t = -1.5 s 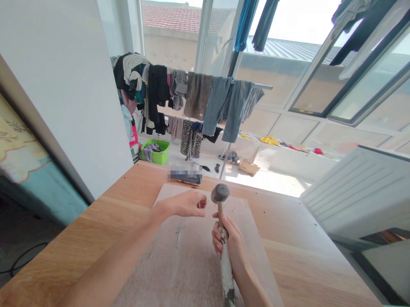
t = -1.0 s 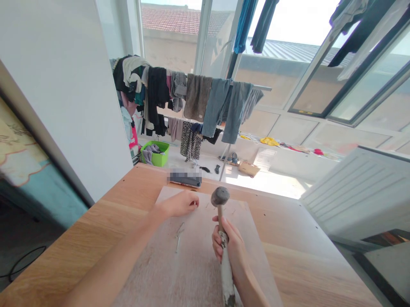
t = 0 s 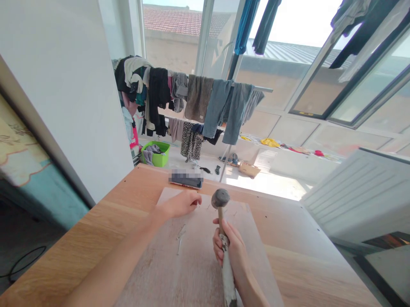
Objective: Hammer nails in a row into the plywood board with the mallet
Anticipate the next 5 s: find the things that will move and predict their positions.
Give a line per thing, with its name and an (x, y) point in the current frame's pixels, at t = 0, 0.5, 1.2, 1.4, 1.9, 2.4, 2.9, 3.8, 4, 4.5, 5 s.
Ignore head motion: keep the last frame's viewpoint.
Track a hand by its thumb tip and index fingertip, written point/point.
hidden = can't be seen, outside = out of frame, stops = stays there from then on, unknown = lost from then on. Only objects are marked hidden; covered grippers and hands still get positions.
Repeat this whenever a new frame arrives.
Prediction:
mallet with white-wrapped handle: (223, 235) (223, 236) (225, 237) (224, 236) (223, 236) (223, 236) (218, 237) (219, 230) (211, 231) stops
left hand: (193, 205)/(199, 207) (192, 204)/(200, 208) (201, 201)/(200, 201) (202, 202)/(200, 201) (202, 204)/(200, 204) (200, 206)/(201, 201) stops
right hand: (222, 218)/(214, 223) (222, 219)/(214, 223) (223, 218)/(215, 222) (224, 219)/(215, 222) (223, 219)/(214, 223) (222, 219)/(213, 223) (219, 221)/(208, 221) (217, 212)/(209, 216) (211, 213)/(202, 218) (211, 215)/(201, 221) (208, 216)/(200, 220)

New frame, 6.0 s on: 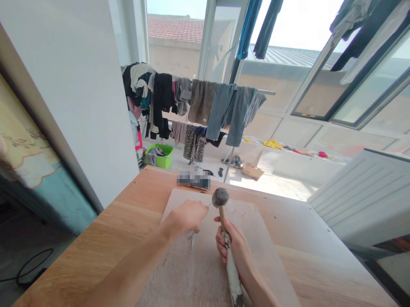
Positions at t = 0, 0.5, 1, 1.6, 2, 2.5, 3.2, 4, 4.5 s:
mallet with white-wrapped handle: (225, 234) (225, 233) (224, 233) (223, 233) (226, 229) (214, 232) (215, 233) (220, 230) (219, 229)
metal nail: (197, 218) (200, 208) (202, 200) (203, 201) (203, 202) (202, 202) (202, 203) hidden hidden
metal nail: (192, 235) (192, 235) (192, 235) (192, 235) (192, 235) (192, 235) (192, 235) (194, 213) (195, 202)
left hand: (194, 229)/(201, 221) (193, 216)/(200, 212) (202, 203)/(203, 200) (201, 205)/(203, 201) stops
right hand: (223, 215)/(215, 219) (223, 215)/(215, 219) (223, 215)/(214, 219) (220, 216)/(213, 220) (220, 211)/(213, 215) (212, 214)/(204, 217) (212, 215)/(205, 218) (219, 213)/(211, 215) (218, 212)/(210, 215)

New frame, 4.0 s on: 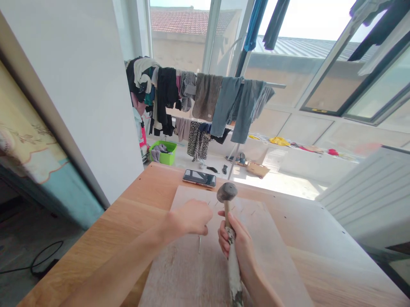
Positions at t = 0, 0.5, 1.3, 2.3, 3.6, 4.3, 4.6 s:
mallet with white-wrapped handle: (229, 229) (227, 229) (222, 231) (223, 231) (227, 230) (225, 228) (207, 226)
metal nail: (200, 211) (201, 199) (201, 201) hidden (288, 217) stops
metal nail: (199, 243) (199, 243) (199, 243) (199, 243) (197, 197) (195, 198) (193, 199)
right hand: (228, 212)/(219, 214) (227, 211)/(218, 214) (221, 212)/(211, 213) (219, 212)/(209, 215) (224, 212)/(215, 214) (221, 210)/(212, 213) (206, 208)/(198, 214)

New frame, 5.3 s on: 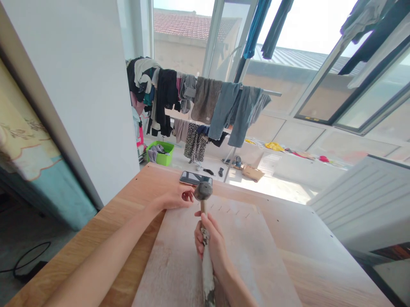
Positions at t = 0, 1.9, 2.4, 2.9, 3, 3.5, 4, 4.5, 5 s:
mallet with white-wrapped handle: (204, 229) (351, 299) stops
plywood board: (215, 257) (285, 269) (325, 281) (323, 278) stops
metal nail: (192, 201) hidden (271, 219) stops
left hand: (190, 205)/(193, 200) (242, 199)/(239, 201) (259, 200)/(258, 200) (220, 211)/(211, 218) (216, 208)/(207, 215) (220, 217)/(214, 223) (221, 217)/(218, 222) (223, 220)/(226, 207) (214, 202)/(214, 204)
right hand: (203, 212)/(196, 217) outside/(340, 299) outside (174, 302)/outside (164, 299)/outside outside outside stops

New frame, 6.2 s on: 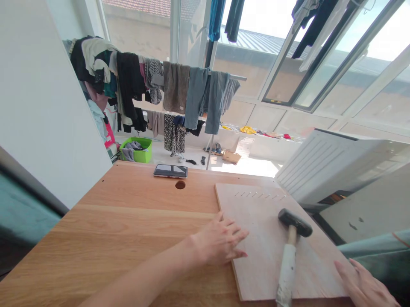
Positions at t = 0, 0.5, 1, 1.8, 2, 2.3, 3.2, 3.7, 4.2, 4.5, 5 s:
plywood board: (272, 235) (244, 236) (185, 240) (182, 236) stops
metal nail: (248, 194) (248, 194) (248, 194) (248, 194) (248, 194) (248, 194) (248, 194) (248, 194) (248, 194) (248, 194) (178, 188)
metal nail: (242, 194) (242, 194) (242, 194) (242, 194) (242, 194) (242, 194) (242, 194) (171, 188) hidden hidden hidden
metal nail: (235, 194) (235, 194) (235, 194) hidden hidden hidden (166, 186) hidden hidden hidden hidden
metal nail: (282, 198) (282, 198) (282, 198) (282, 198) (265, 195) (246, 192) (210, 186) hidden hidden hidden hidden
metal nail: (274, 197) (274, 197) (274, 197) (274, 197) (274, 197) (274, 197) (274, 197) (274, 197) (207, 188) hidden hidden
metal nail: (267, 196) (267, 196) (267, 196) (267, 196) (267, 196) (267, 196) (267, 196) (267, 196) (267, 196) (267, 196) (199, 189)
left hand: (249, 257)/(247, 234) (216, 251)/(215, 229) (149, 235)/(153, 222) (173, 180)/(175, 174) (173, 188)/(176, 182) (171, 188)/(172, 188) (160, 186)/(164, 190) (168, 183)/(172, 185) (172, 188)/(173, 190) (175, 184)/(176, 189) (175, 186)/(178, 190)
right hand: (351, 282)/(333, 268) (310, 271)/(307, 251) (250, 260)/(245, 247) (209, 176)/(209, 167) (208, 183)/(205, 174) (210, 187)/(205, 178) (218, 187)/(208, 178) (211, 187)/(201, 179) (209, 189)/(200, 181) (207, 186)/(198, 180) (203, 188)/(194, 182)

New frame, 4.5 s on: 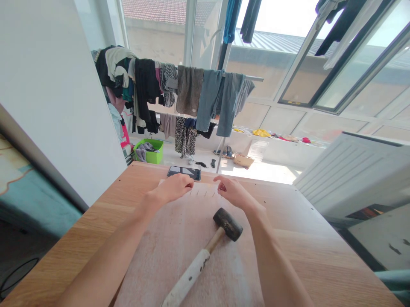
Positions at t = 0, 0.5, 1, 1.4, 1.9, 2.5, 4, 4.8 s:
metal nail: (197, 194) (197, 194) (197, 194) (197, 192) (194, 190) (189, 193) hidden hidden
metal nail: (205, 194) (205, 194) (205, 193) (207, 192) (203, 192) (194, 197) hidden hidden
left hand: (189, 187)/(190, 192) (189, 189)/(192, 193) (191, 190)/(193, 195) (195, 191)/(198, 195) (194, 193)/(195, 193) (189, 199)/(187, 199) (184, 187)/(183, 188) (197, 243)/(197, 228)
right hand: (223, 191)/(212, 184) (218, 193)/(208, 186) (210, 193)/(200, 186) (213, 190)/(203, 187) (204, 196)/(203, 193) (196, 201)/(193, 198) (204, 195)/(201, 188) (210, 192)/(208, 187)

